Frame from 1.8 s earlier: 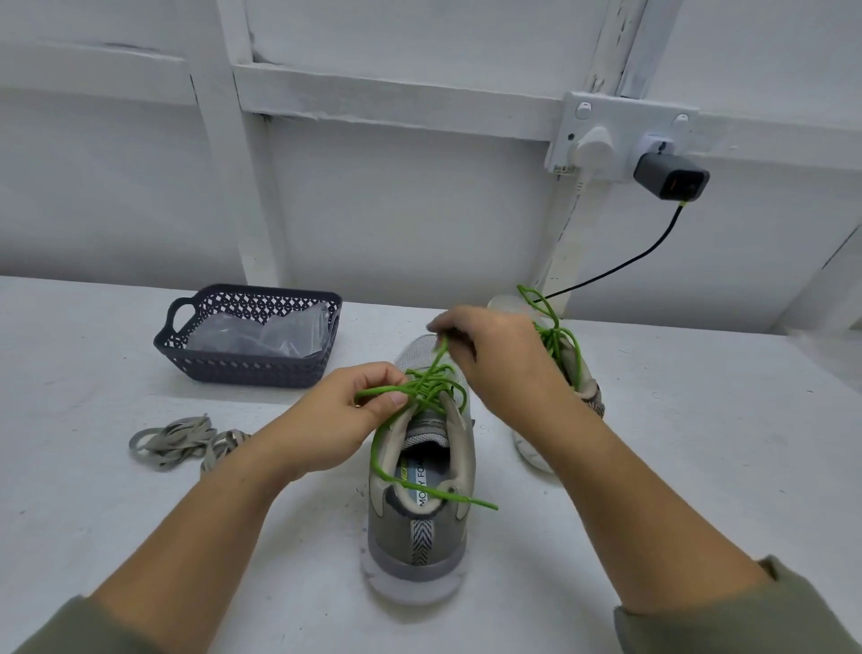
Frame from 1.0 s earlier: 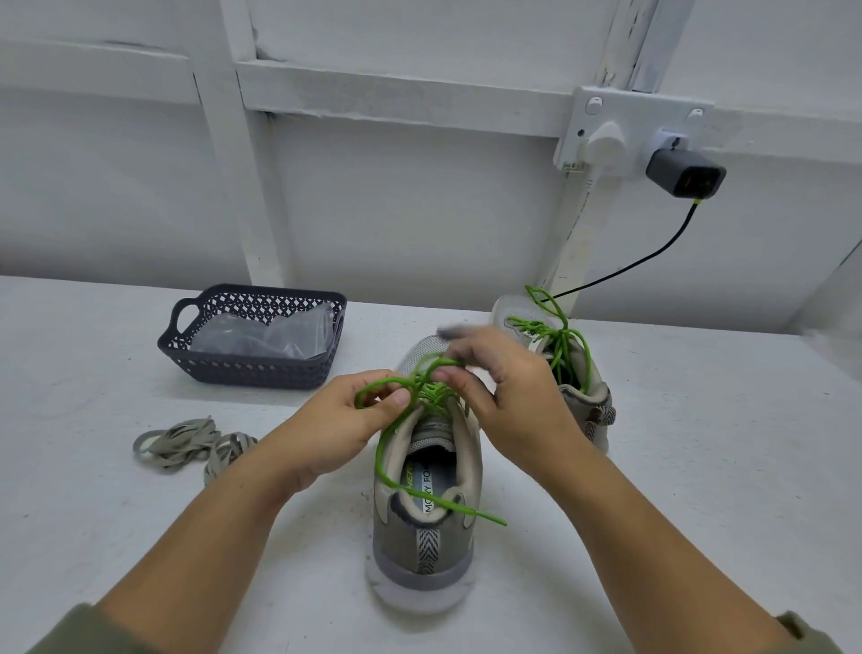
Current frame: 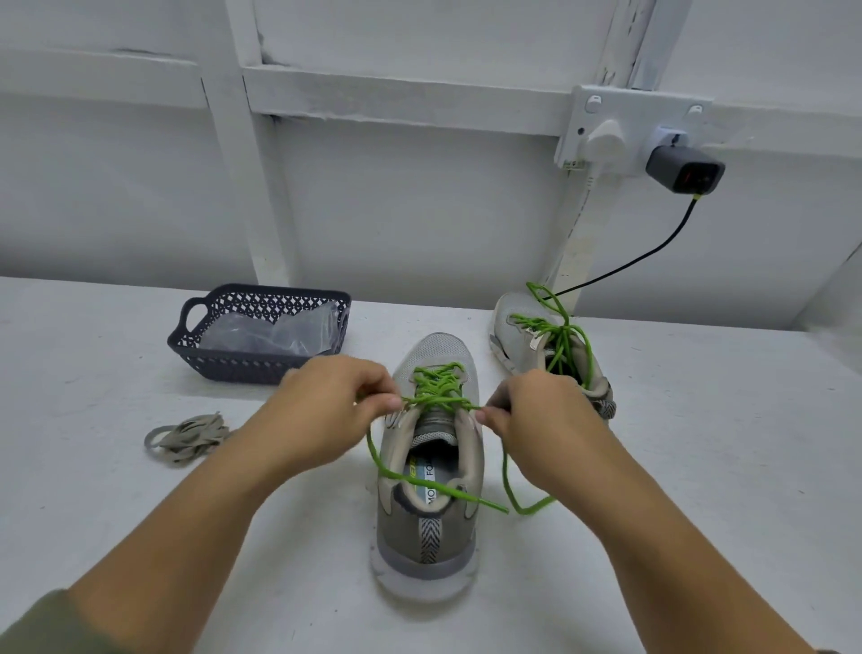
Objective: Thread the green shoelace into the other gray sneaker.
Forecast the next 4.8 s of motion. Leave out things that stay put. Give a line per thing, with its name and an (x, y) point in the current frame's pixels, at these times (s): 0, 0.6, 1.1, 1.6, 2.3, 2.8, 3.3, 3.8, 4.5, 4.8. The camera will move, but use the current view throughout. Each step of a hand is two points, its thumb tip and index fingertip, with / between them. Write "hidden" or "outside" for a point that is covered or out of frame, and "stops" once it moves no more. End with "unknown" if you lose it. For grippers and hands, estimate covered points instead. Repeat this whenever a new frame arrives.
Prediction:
left hand: (404, 396)/(396, 405) (379, 346)/(395, 353) (416, 370)/(405, 362) (432, 364)/(442, 347) (436, 341)/(428, 360) (445, 337)/(431, 366) (425, 354)/(406, 377) (375, 438)/(385, 434) (442, 397)/(431, 389) (426, 453)/(413, 461)
right hand: (472, 401)/(484, 411) (471, 340)/(453, 344) (444, 361)/(467, 351) (442, 374)/(459, 355) (448, 382)/(432, 357) (450, 371)/(451, 354) (461, 460)/(457, 465) (483, 452)/(477, 439) (471, 394)/(478, 411) (434, 452)/(446, 450)

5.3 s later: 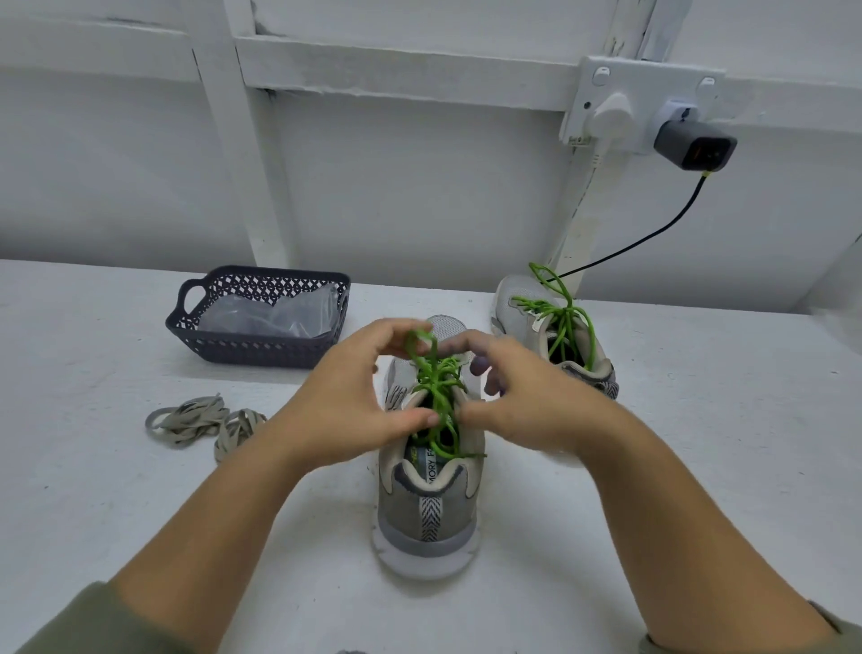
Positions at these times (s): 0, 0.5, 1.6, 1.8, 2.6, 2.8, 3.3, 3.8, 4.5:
gray sneaker (left foot): (430, 458) (430, 458) (430, 457) (432, 459) (454, 351) (455, 357) stops
gray sneaker (right foot): (559, 348) (559, 348) (559, 348) (559, 348) (559, 348) (559, 348) (559, 348) (559, 348) (567, 368)
green shoelace: (438, 386) (435, 395) (437, 380) (440, 376) (466, 307) (464, 314) (485, 303) stops
green shoelace: (562, 313) (562, 313) (562, 313) (562, 313) (562, 313) (562, 313) (565, 309) (573, 336) (549, 308)
left hand: (439, 418)/(438, 324) (446, 415)/(388, 386) (415, 422)/(387, 413) (418, 416)/(401, 399) (435, 325)/(431, 321) (437, 338)/(431, 331) (562, 255)/(555, 278) (565, 326)/(574, 339) (550, 344)/(539, 327)
right hand: (449, 408)/(426, 348) (435, 402)/(466, 367) (445, 421)/(467, 392) (452, 420)/(469, 400) (496, 326)/(497, 335) (487, 339)/(495, 340) (585, 281)/(564, 288) (566, 328)/(567, 326) (562, 326)/(565, 304)

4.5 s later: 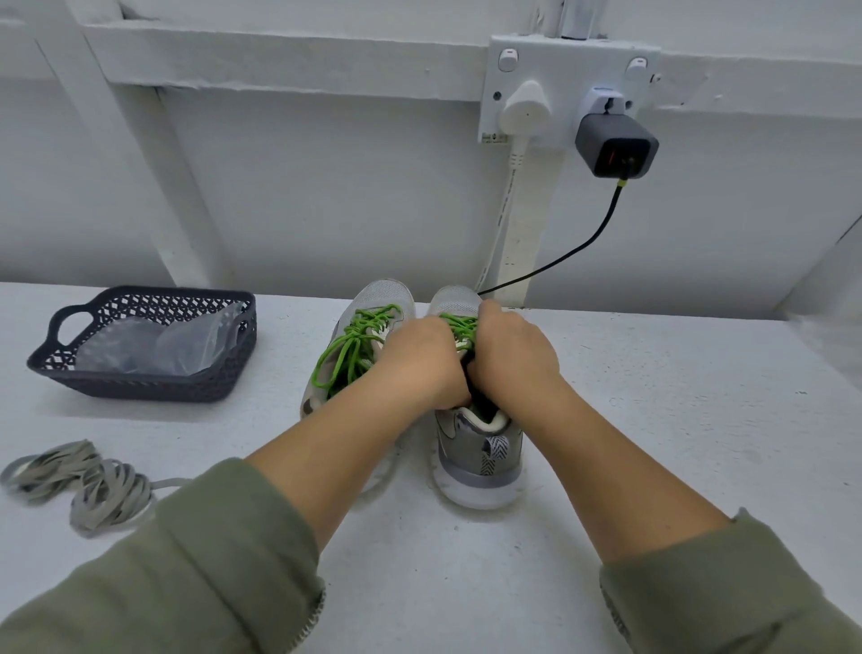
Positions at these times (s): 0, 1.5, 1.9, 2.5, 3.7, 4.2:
gray sneaker (left foot): (353, 391) (352, 396) (352, 395) (321, 414) stops
gray sneaker (right foot): (474, 407) (466, 398) (451, 395) (425, 404) stops
green shoelace: (354, 345) (351, 351) (353, 351) (319, 366) stops
green shoelace: (462, 334) (468, 350) (454, 350) (440, 352) stops
bundled gray shoelaces: (81, 485) (81, 485) (81, 485) (81, 485) (88, 489) (154, 394)
left hand: (459, 378)/(443, 361) (328, 372)/(319, 337) (346, 386)/(319, 391) (213, 365)/(203, 366) (85, 472)/(33, 484) (141, 410)/(138, 389)
right hand: (481, 352)/(484, 327) (485, 380)/(501, 375) (466, 375)/(491, 377) (296, 369)/(314, 373) (128, 488)/(152, 478) (201, 377)/(207, 393)

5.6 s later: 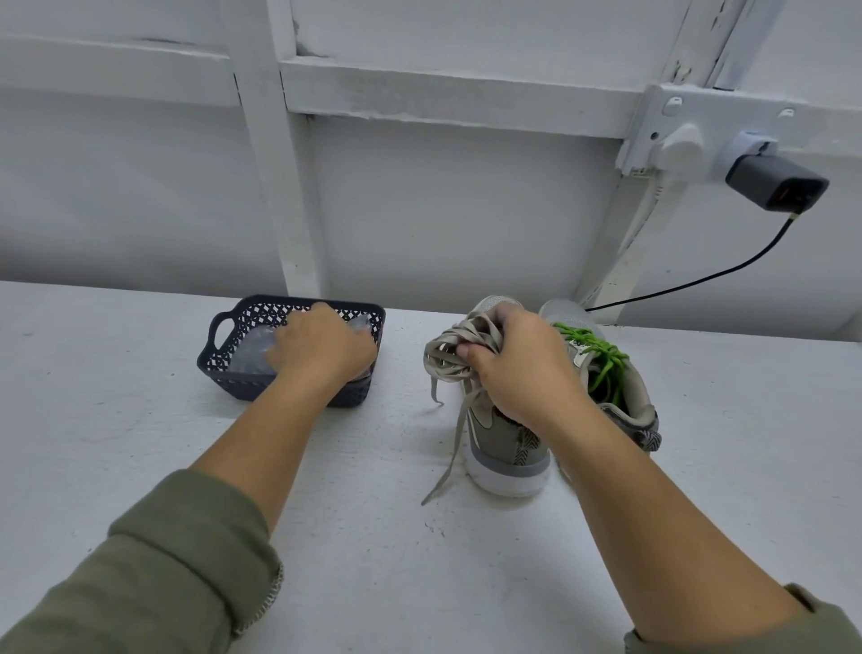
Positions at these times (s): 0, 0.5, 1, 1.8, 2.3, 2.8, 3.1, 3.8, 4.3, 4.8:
bundled gray shoelaces: (461, 351) (498, 333) (511, 330) (509, 382) (494, 354) (483, 347) (459, 369) (456, 387) (446, 441) (437, 434)
clear plastic bag: (290, 345) (383, 303) (471, 352) (453, 368) (459, 358) (458, 345) (435, 351) (442, 358) (431, 377) (432, 385)
left hand: (361, 319)/(317, 324) (368, 281)/(368, 311) (468, 312)/(476, 318) (445, 316)/(481, 324) (444, 300)/(437, 306) (429, 269)/(446, 291) (418, 295)/(425, 306) (412, 291)/(420, 299) (382, 276)/(373, 276) (409, 309)/(428, 311)
right hand: (463, 336)/(472, 334) (485, 320)/(494, 322) (485, 326)/(490, 322) (475, 353)/(484, 349) (506, 306)/(490, 313) (480, 320)/(487, 324) (512, 255)/(519, 233) (507, 328)/(502, 259) (463, 336)/(475, 345) (513, 273)/(499, 267)

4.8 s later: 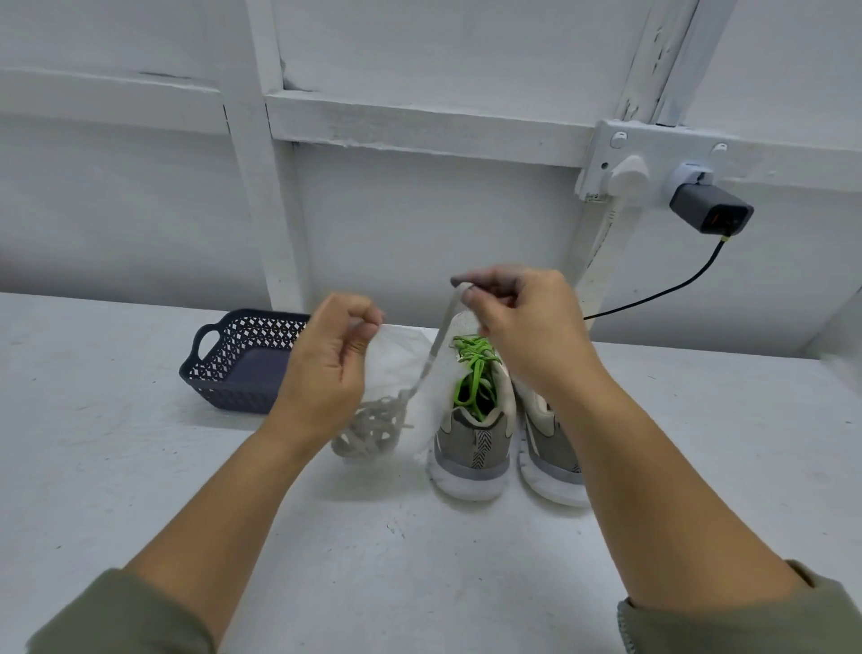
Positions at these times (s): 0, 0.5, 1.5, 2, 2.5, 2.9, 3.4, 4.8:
bundled gray shoelaces: (373, 425) (368, 466) (422, 447) (429, 439) (392, 456) (398, 466) (422, 357) (287, 372)
clear plastic bag: (388, 388) (384, 425) (422, 403) (433, 398) (417, 426) (423, 431) (449, 356) (321, 369)
dark perforated plastic basket: (265, 360) (265, 360) (265, 360) (265, 360) (265, 360) (265, 360) (265, 360) (292, 369)
left hand: (369, 318)/(384, 319) (370, 313)/(377, 316) (363, 307)/(353, 307) (382, 314)/(353, 289) (403, 331)/(399, 340) (411, 331)/(399, 323) (416, 368)/(406, 355) (244, 348)/(217, 332)
right hand: (465, 286)/(452, 280) (389, 389)/(414, 432) (400, 349)/(420, 301) (462, 324)/(469, 297) (437, 351)/(416, 354) (421, 328)/(427, 346) (503, 269)/(500, 298) (380, 343)/(380, 331)

